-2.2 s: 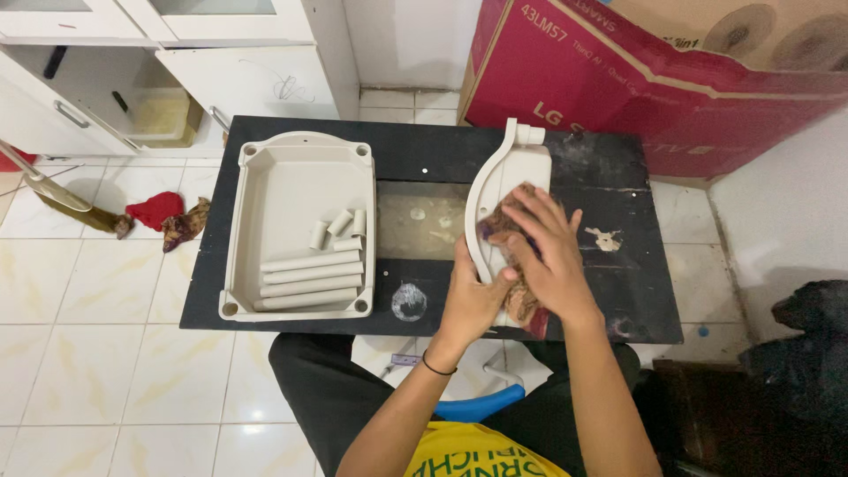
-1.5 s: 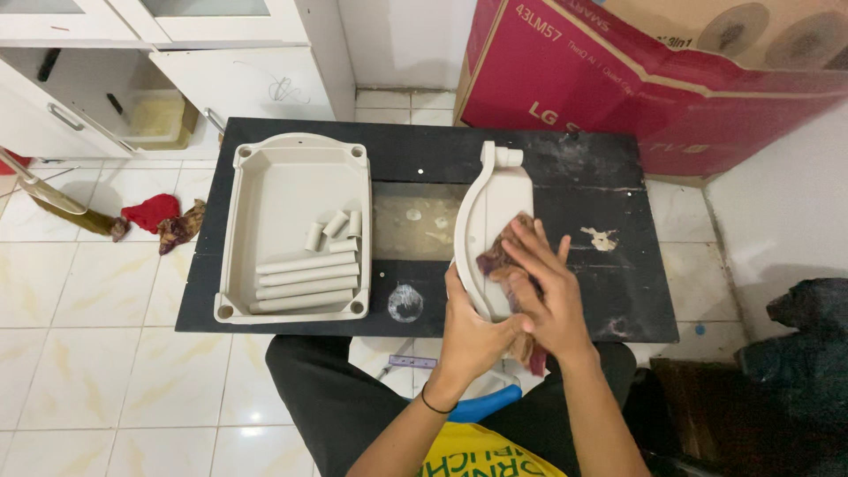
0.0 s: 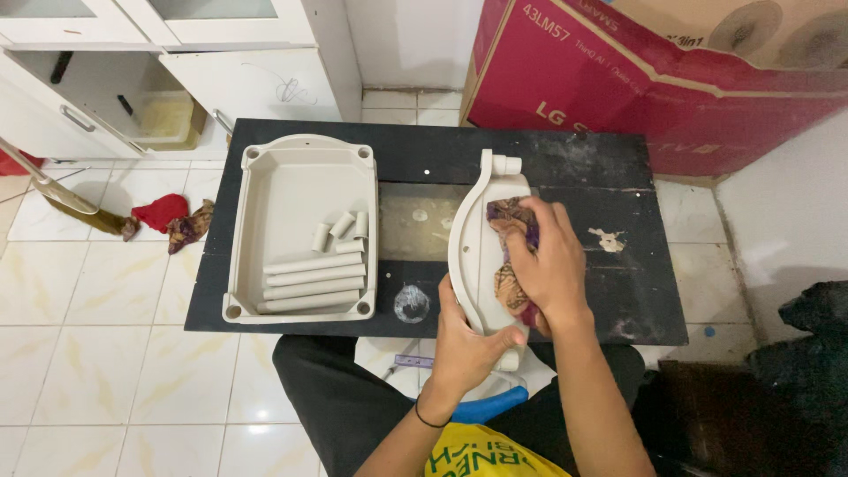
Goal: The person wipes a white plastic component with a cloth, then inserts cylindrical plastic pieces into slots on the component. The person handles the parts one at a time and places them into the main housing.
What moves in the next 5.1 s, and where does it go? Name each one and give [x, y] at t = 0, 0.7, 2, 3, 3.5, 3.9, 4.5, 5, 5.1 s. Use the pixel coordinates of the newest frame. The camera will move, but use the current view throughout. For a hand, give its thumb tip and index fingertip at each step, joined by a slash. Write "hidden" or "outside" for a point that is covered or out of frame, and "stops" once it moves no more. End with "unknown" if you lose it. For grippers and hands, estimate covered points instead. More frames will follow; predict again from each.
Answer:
brown and purple patterned cloth: [514, 258] [515, 272] [523, 302] [537, 336] [522, 308] [529, 316] [509, 290] [518, 323] [517, 314]
left hand: [528, 336]/[469, 266] [534, 348]/[470, 275] [539, 351]/[469, 269] [540, 365]/[489, 291] [540, 361]/[485, 289] [541, 373]/[481, 284] [545, 369]/[472, 281] [545, 362]/[495, 293] [548, 360]/[501, 296]
right hand: [512, 230]/[525, 201] [511, 257]/[519, 218] [516, 281]/[525, 249] [520, 319]/[512, 301] [514, 305]/[506, 298] [505, 346]/[494, 332] [479, 287]/[476, 271] [490, 328]/[498, 310] [481, 313]/[493, 297]

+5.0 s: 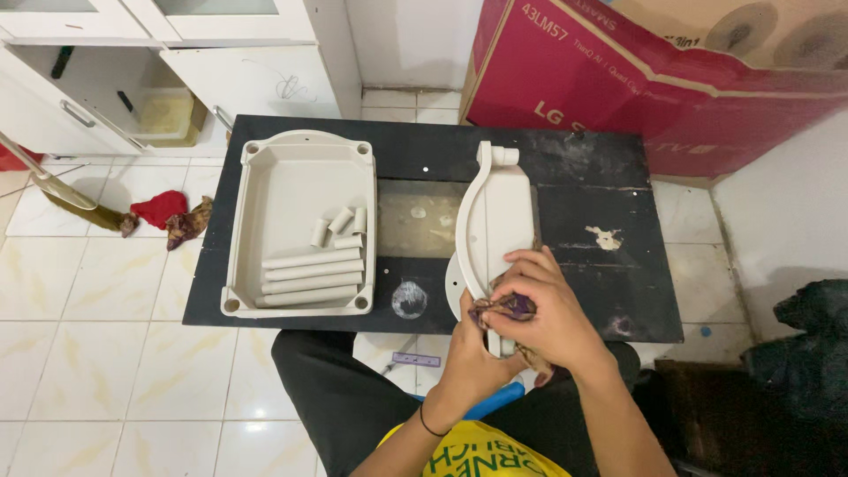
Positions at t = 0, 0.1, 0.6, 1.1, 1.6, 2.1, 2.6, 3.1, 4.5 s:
brown and purple patterned cloth: [515, 315] [514, 307] [513, 275] [525, 319] [519, 292] [517, 281] [515, 281] [515, 296] [524, 304]
left hand: [541, 355]/[493, 287] [544, 353]/[498, 289] [540, 354]/[487, 287] [533, 345]/[501, 286] [534, 353]/[484, 280] [533, 353]/[481, 284] [531, 352]/[477, 285] [527, 341]/[479, 284] [524, 347]/[482, 281]
right hand: [487, 321]/[496, 303] [479, 306]/[491, 290] [466, 286]/[476, 271] [489, 323]/[486, 308] [504, 313]/[478, 302] [490, 298]/[465, 285] [492, 297]/[462, 285] [503, 313]/[470, 305] [509, 333]/[481, 322]

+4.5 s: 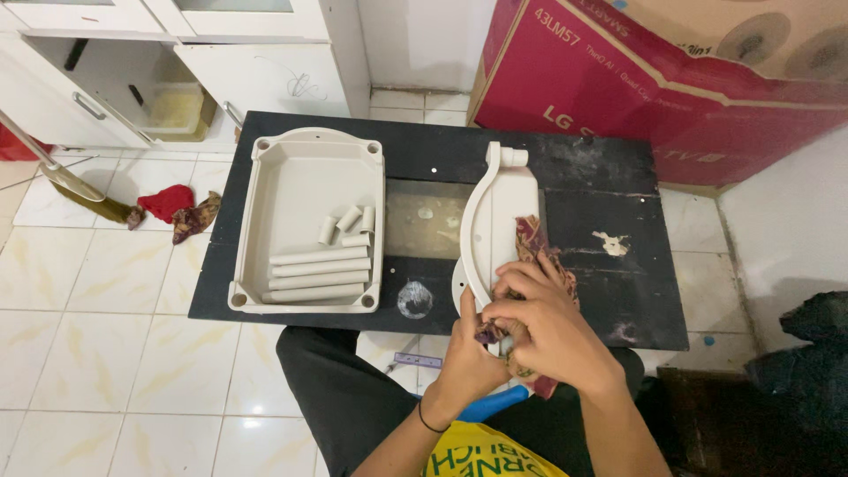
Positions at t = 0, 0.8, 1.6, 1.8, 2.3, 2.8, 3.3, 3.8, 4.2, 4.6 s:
white plastic tray with curved rim: [498, 246] [501, 248] [506, 254] [509, 261] [508, 292] [500, 322] [501, 316] [501, 321] stops
brown and purple patterned cloth: [533, 305] [521, 260] [531, 262] [537, 279] [532, 314] [534, 293] [533, 307] [515, 283] [515, 304] [529, 262]
left hand: [531, 348]/[490, 281] [548, 359]/[485, 277] [559, 372]/[498, 292] [550, 380]/[498, 294] [412, 277]/[488, 255] [417, 317]/[479, 280] [419, 312]/[481, 275] [518, 324]/[489, 279] [515, 333]/[483, 278] [517, 345]/[484, 283]
right hand: [517, 333]/[489, 321] [478, 255]/[466, 245] [497, 274]/[481, 264] [506, 301]/[489, 292] [505, 357]/[478, 347] [494, 299]/[484, 285] [492, 337]/[471, 326] [483, 268]/[489, 257] [463, 326]/[475, 306] [497, 240]/[512, 238]

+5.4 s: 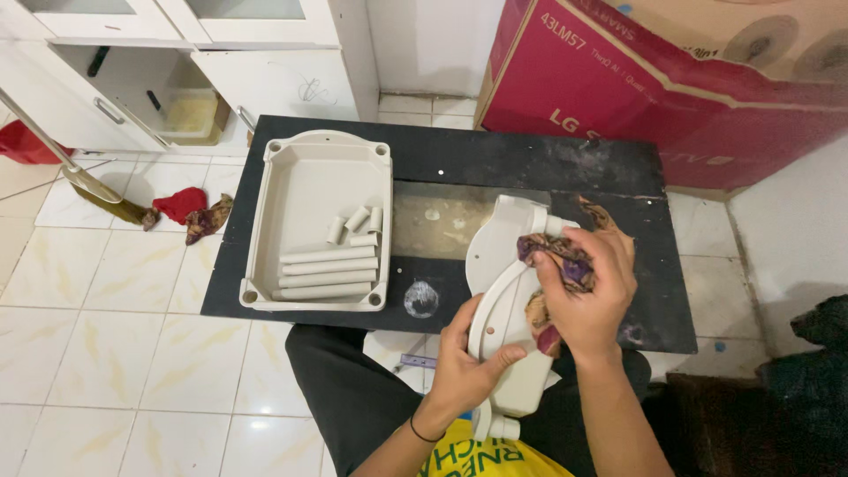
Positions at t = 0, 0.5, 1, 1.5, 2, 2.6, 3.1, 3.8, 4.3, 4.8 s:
white plastic tray with curved rim: [509, 315] [514, 268] [509, 234] [515, 232] [515, 234] [515, 235] [508, 233] [499, 225] [502, 229] [501, 232]
brown and purple patterned cloth: [556, 272] [549, 275] [519, 318] [520, 323] [513, 317] [517, 318] [510, 316] [499, 321] [500, 331] [504, 327]
left hand: [526, 352]/[501, 297] [506, 348]/[486, 331] [509, 328]/[500, 304] [512, 336]/[494, 273] [505, 328]/[487, 280] [511, 336]/[493, 283] [507, 332]/[486, 288] [501, 323]/[476, 293] [495, 323]/[481, 301] [498, 343]/[480, 302]
right hand: [539, 254]/[567, 231] [535, 257]/[551, 239] [503, 298]/[512, 283] [487, 305]/[494, 292] [481, 294]/[490, 285] [491, 299]/[492, 289] [480, 304]/[482, 295] [470, 303]/[474, 297] [468, 319]/[468, 312] [476, 314]/[475, 304]

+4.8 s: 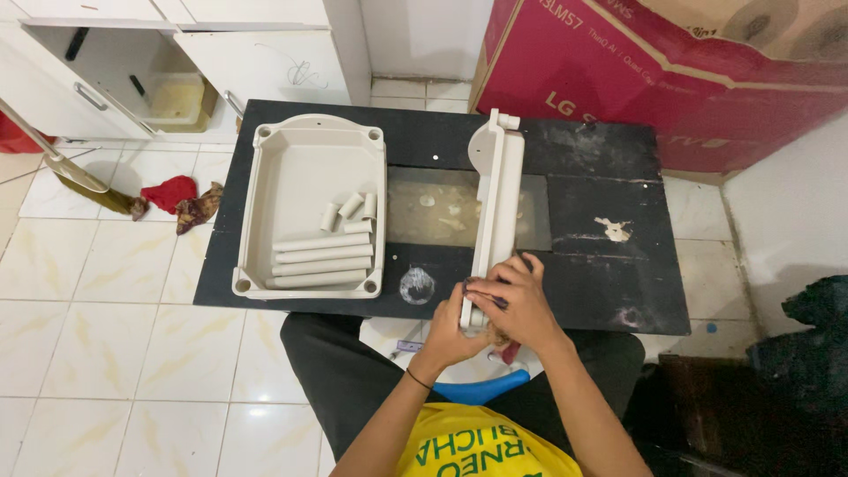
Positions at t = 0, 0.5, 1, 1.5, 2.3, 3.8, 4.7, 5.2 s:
brown and purple patterned cloth: [500, 313] [501, 338] [509, 304] [503, 312] [502, 270] [498, 256] [512, 331] [505, 318]
left hand: [494, 328]/[476, 288] [458, 257]/[478, 251] [462, 260]/[482, 243] [467, 301]/[477, 261] [470, 294]/[477, 259] [481, 299]/[480, 257] [492, 307]/[486, 260] [491, 300]/[483, 256]
right hand: [472, 301]/[470, 290] [479, 319]/[473, 305] [500, 276]/[502, 263] [488, 296]/[483, 283] [489, 239]/[489, 229] [497, 235]/[495, 206] [516, 309]/[507, 279] [502, 298]/[490, 283]

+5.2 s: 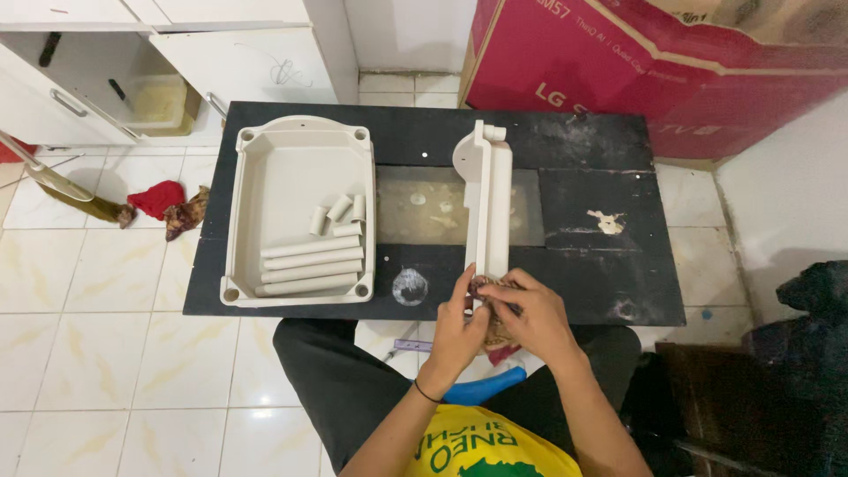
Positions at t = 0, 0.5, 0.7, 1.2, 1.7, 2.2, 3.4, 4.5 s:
white plastic tray with curved rim: [489, 229] [483, 232] [481, 233] [488, 232] [489, 239] [474, 253] [483, 292] [487, 291]
brown and purple patterned cloth: [498, 322] [491, 259] [489, 260] [495, 333] [496, 259] [480, 305] [495, 276] [502, 283]
left hand: [483, 304]/[474, 259] [476, 305]/[468, 261] [477, 305]/[467, 263] [477, 306]/[472, 264] [480, 307]/[474, 267] [467, 329]/[458, 285] [481, 310]/[469, 264] [493, 310]/[477, 265]
right hand: [495, 302]/[482, 287] [485, 227]/[479, 214] [485, 239]/[477, 221] [488, 301]/[478, 288] [491, 223]/[483, 211] [471, 280]/[461, 270] [490, 243]/[487, 228] [495, 273]/[488, 252]

